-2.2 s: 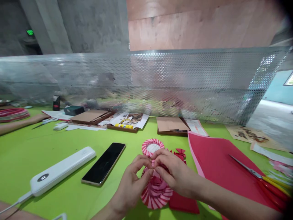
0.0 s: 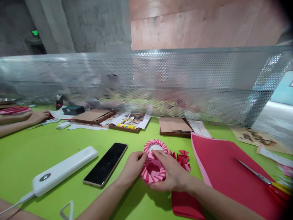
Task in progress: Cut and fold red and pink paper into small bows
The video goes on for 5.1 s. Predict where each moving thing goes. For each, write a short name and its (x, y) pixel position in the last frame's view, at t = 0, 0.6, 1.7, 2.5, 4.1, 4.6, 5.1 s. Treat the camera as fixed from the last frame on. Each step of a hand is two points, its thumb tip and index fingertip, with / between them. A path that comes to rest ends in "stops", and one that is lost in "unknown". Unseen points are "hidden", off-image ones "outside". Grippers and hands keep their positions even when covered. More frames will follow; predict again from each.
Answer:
small pink and red woven paper basket: (153, 170) (153, 170) (154, 169) (154, 169) (156, 121) (153, 122) (154, 122)
right hand: (153, 190)/(152, 152) (154, 190)/(152, 151) (155, 192)/(152, 149) (171, 187)/(166, 150) unknown

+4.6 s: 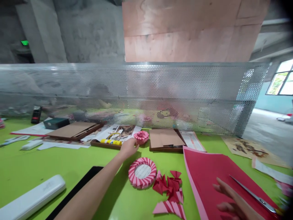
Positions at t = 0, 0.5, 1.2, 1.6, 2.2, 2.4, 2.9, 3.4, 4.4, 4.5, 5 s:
stack of large red and pink paper sheets: (220, 180) (220, 180) (220, 180) (220, 180) (220, 180) (220, 180) (220, 180) (220, 180) (227, 185) (227, 184) (233, 182)
left hand: (138, 145)/(137, 141) (137, 146)/(136, 142) (149, 186)/(150, 190) (141, 183)/(144, 183) outside outside outside outside outside outside outside

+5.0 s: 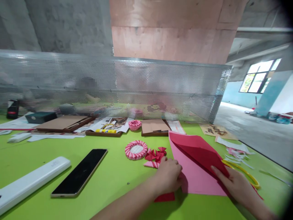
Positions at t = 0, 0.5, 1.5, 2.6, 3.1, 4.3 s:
pink paper sheet: (196, 175) (198, 175) (199, 174) (200, 168) stops
stack of large red and pink paper sheets: (201, 153) (205, 155) (209, 154) (211, 154) (212, 153) (206, 151)
left hand: (184, 182)/(180, 180) (191, 184)/(179, 169) (177, 149)/(178, 144) (178, 152)/(175, 149) (178, 152)/(175, 151) (187, 144)/(184, 142)
right hand: (213, 169)/(212, 174) (216, 164)/(224, 179) (216, 167)/(225, 183) (220, 165)/(226, 179) (221, 165)/(224, 179) (215, 177)/(207, 165)

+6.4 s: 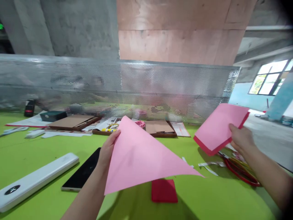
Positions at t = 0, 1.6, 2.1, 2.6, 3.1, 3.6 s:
pink paper sheet: (140, 158) (127, 166) (125, 168) (120, 164) (135, 157) (136, 156)
stack of large red and pink paper sheets: (221, 128) (195, 139) stops
scissors with red and yellow handles: (236, 166) (233, 164) (228, 161) (223, 159) (221, 156) (221, 156)
left hand: (123, 131)/(130, 131) (118, 138)/(118, 135) (117, 137)/(119, 133) (114, 133)/(114, 131) (128, 129)/(129, 127) (130, 126)/(132, 124)
right hand: (229, 123)/(226, 124) (235, 167)/(235, 166) unknown

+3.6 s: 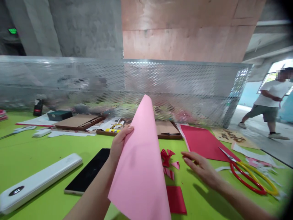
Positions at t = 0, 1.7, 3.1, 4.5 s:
pink paper sheet: (142, 162) (153, 127) (192, 172) (182, 168)
left hand: (135, 128)/(137, 126) (138, 135)/(140, 133) (160, 157)/(161, 153) (159, 152)/(162, 153)

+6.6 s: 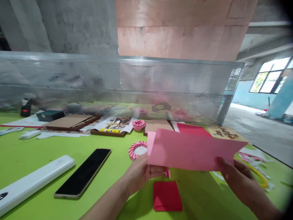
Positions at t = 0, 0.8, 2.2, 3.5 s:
pink paper sheet: (192, 152) (179, 158) (182, 176) (182, 164)
left hand: (160, 157)/(165, 155) (150, 147)/(157, 147) (157, 154)/(163, 154) (156, 150)/(161, 149)
right hand: (217, 160)/(214, 158) (208, 165)/(204, 161) (208, 160)/(204, 161) (202, 146)/(197, 146)

